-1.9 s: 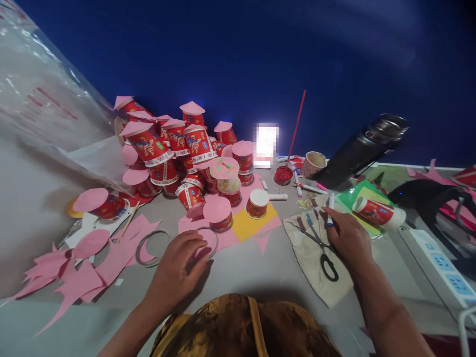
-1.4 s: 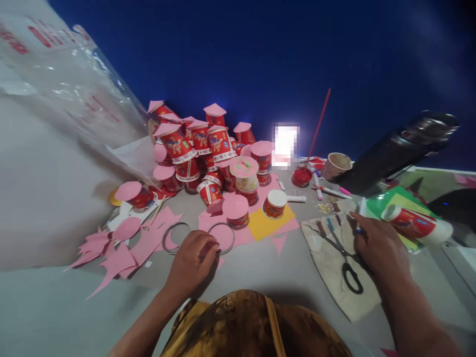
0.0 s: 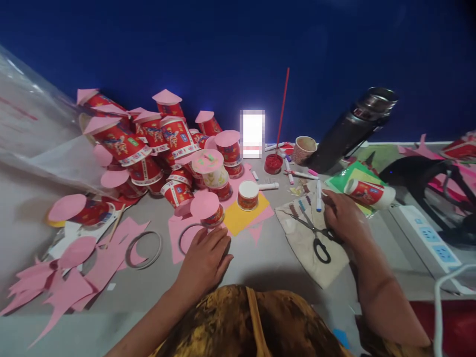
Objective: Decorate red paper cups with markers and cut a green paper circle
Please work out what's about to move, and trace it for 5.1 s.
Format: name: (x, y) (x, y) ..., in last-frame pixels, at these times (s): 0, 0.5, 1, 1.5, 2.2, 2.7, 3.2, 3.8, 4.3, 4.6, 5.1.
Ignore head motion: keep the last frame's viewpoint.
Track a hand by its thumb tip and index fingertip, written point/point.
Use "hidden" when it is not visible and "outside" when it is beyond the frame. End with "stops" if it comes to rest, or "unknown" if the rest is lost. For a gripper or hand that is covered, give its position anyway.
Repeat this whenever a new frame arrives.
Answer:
red paper cup with white base: (369, 193) (369, 193) (369, 193) (369, 193) (364, 182) (327, 183) (307, 167) stops
clear plastic packet of colored paper: (356, 183) (356, 183) (356, 183) (356, 183) (356, 183) (356, 183) (356, 183) (357, 179) (359, 183) (364, 180) (323, 219)
green paper sheet: (348, 180) (348, 180) (348, 180) (348, 180) (348, 180) (348, 180) (348, 180) (355, 177) (359, 181) (361, 178) (322, 216)
left hand: (226, 251)/(232, 239) (230, 233)/(234, 234) (239, 228)/(241, 223) (238, 228)/(240, 226) (240, 226)/(239, 222) (240, 226)/(239, 224) (238, 226)/(239, 225) (237, 227)/(238, 223) (239, 233)/(241, 227) (247, 242)/(250, 233) (298, 243)/(294, 233)
right hand: (326, 204)/(321, 192) (281, 221)/(282, 224) (264, 217)/(264, 216) (322, 194)/(323, 184) (363, 182)/(364, 173) (331, 188)/(334, 164) (304, 170)/(310, 149) (359, 185)/(359, 183) (352, 205)/(353, 206) (364, 199)/(361, 201) (310, 245)/(309, 255)

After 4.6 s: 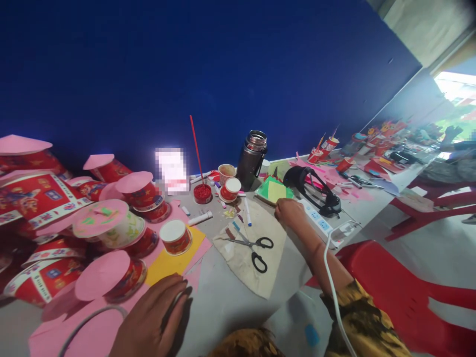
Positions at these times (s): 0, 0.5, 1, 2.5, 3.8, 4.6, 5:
clear plastic packet of colored paper: (274, 192) (249, 238) (224, 273) (211, 282) (202, 282) (269, 222) (274, 220)
green paper sheet: (273, 191) (248, 235) (226, 271) (211, 282) (247, 240) (315, 204) (241, 266)
left hand: (182, 300)/(187, 286) (232, 272)/(232, 261) (202, 281)/(187, 307) (182, 291)/(153, 326) (178, 285)/(164, 317) (259, 221)/(254, 227) (174, 266)/(198, 258)
right hand: (279, 206)/(279, 208) (247, 267)/(248, 277) (254, 240)/(249, 243) (235, 253)/(235, 249) (270, 230)/(272, 236) (333, 211)/(321, 211) (253, 240)/(250, 239)

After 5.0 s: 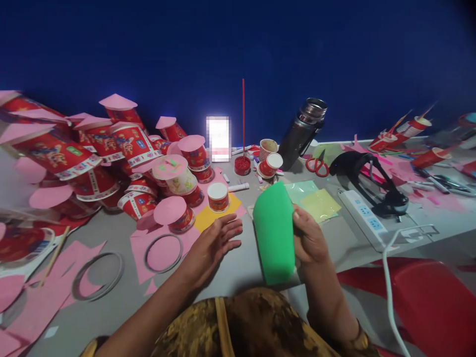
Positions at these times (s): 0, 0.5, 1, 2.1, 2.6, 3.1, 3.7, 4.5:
green paper sheet: (274, 233) (223, 258) (225, 262) (227, 258) stops
thin metal ring: (163, 253) (163, 253) (163, 253) (232, 245) (232, 240) stops
left hand: (218, 216)/(235, 217) (217, 247)/(212, 239) (208, 250)/(208, 230) (223, 261)/(230, 264) (222, 255)/(233, 253) (221, 254)/(231, 252) (223, 254)/(233, 250) (229, 262)/(238, 258)
right hand: (292, 214)/(286, 213) (271, 231)/(271, 236) (277, 227)/(276, 231) (241, 267)/(234, 271) (255, 273)/(247, 274) (254, 272)/(247, 273) (257, 272)/(247, 274) (259, 271)/(253, 276)

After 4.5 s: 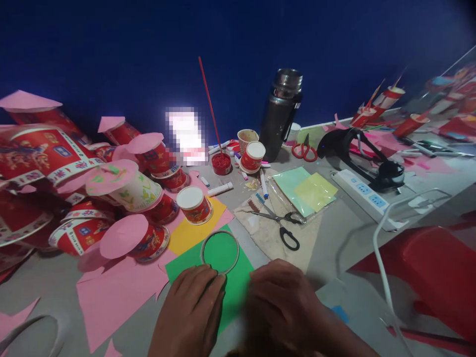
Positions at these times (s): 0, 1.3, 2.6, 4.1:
white marker with blue end: (263, 184) (226, 240) (227, 252) (247, 230)
thin metal ring: (220, 252) (215, 259) (214, 261) (211, 265)
left hand: (216, 289)/(228, 280) (217, 291)/(225, 281) (216, 291)/(223, 283) (213, 295)/(221, 287)
right hand: (257, 292)/(251, 301) (223, 239)/(224, 240) (220, 250)/(227, 249) (235, 235)/(231, 233)

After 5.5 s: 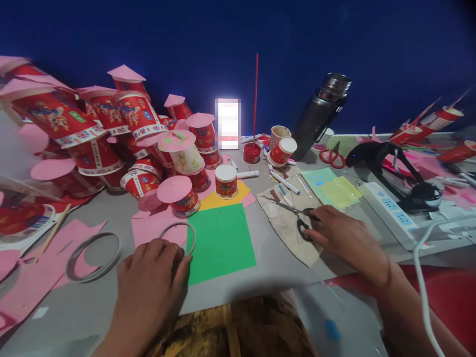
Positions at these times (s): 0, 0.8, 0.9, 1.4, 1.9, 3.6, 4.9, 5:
green paper sheet: (219, 243) (236, 249) (244, 247) (250, 265) (229, 256) hidden (197, 256) (196, 260)
thin metal ring: (178, 241) (160, 242) stops
black-handled scissors: (299, 213) (292, 243) (284, 240) (304, 253) (279, 241) (262, 250) (260, 256) (260, 258)
left hand: (179, 253)/(178, 259) (205, 267)/(216, 266) (205, 267)/(219, 263) (192, 251)/(197, 234) (225, 267)/(222, 246) unknown
right hand: (309, 228)/(311, 220) (283, 264)/(285, 255) (270, 260)/(278, 250) (271, 267)/(284, 253) (266, 266)/(271, 256) (259, 277)/(263, 272) (258, 282)/(261, 281) (257, 282)/(262, 281)

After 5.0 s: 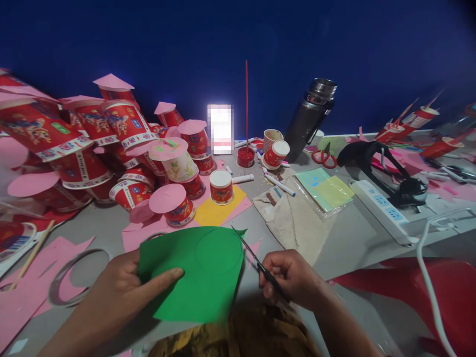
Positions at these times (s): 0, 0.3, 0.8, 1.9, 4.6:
green paper sheet: (193, 272) (191, 277) (183, 284) (196, 244) (200, 231)
black-handled scissors: (260, 264) (260, 264) (260, 265) (262, 230) (256, 266)
left hand: (187, 271)/(178, 269) (184, 273)/(176, 261) (170, 276)/(169, 257) (200, 259)/(217, 253) (191, 234)/(207, 225)
right hand: (258, 290)/(263, 289) (255, 290)/(261, 290) (254, 291)/(263, 289) (240, 256)/(244, 248) (246, 300)/(256, 304)

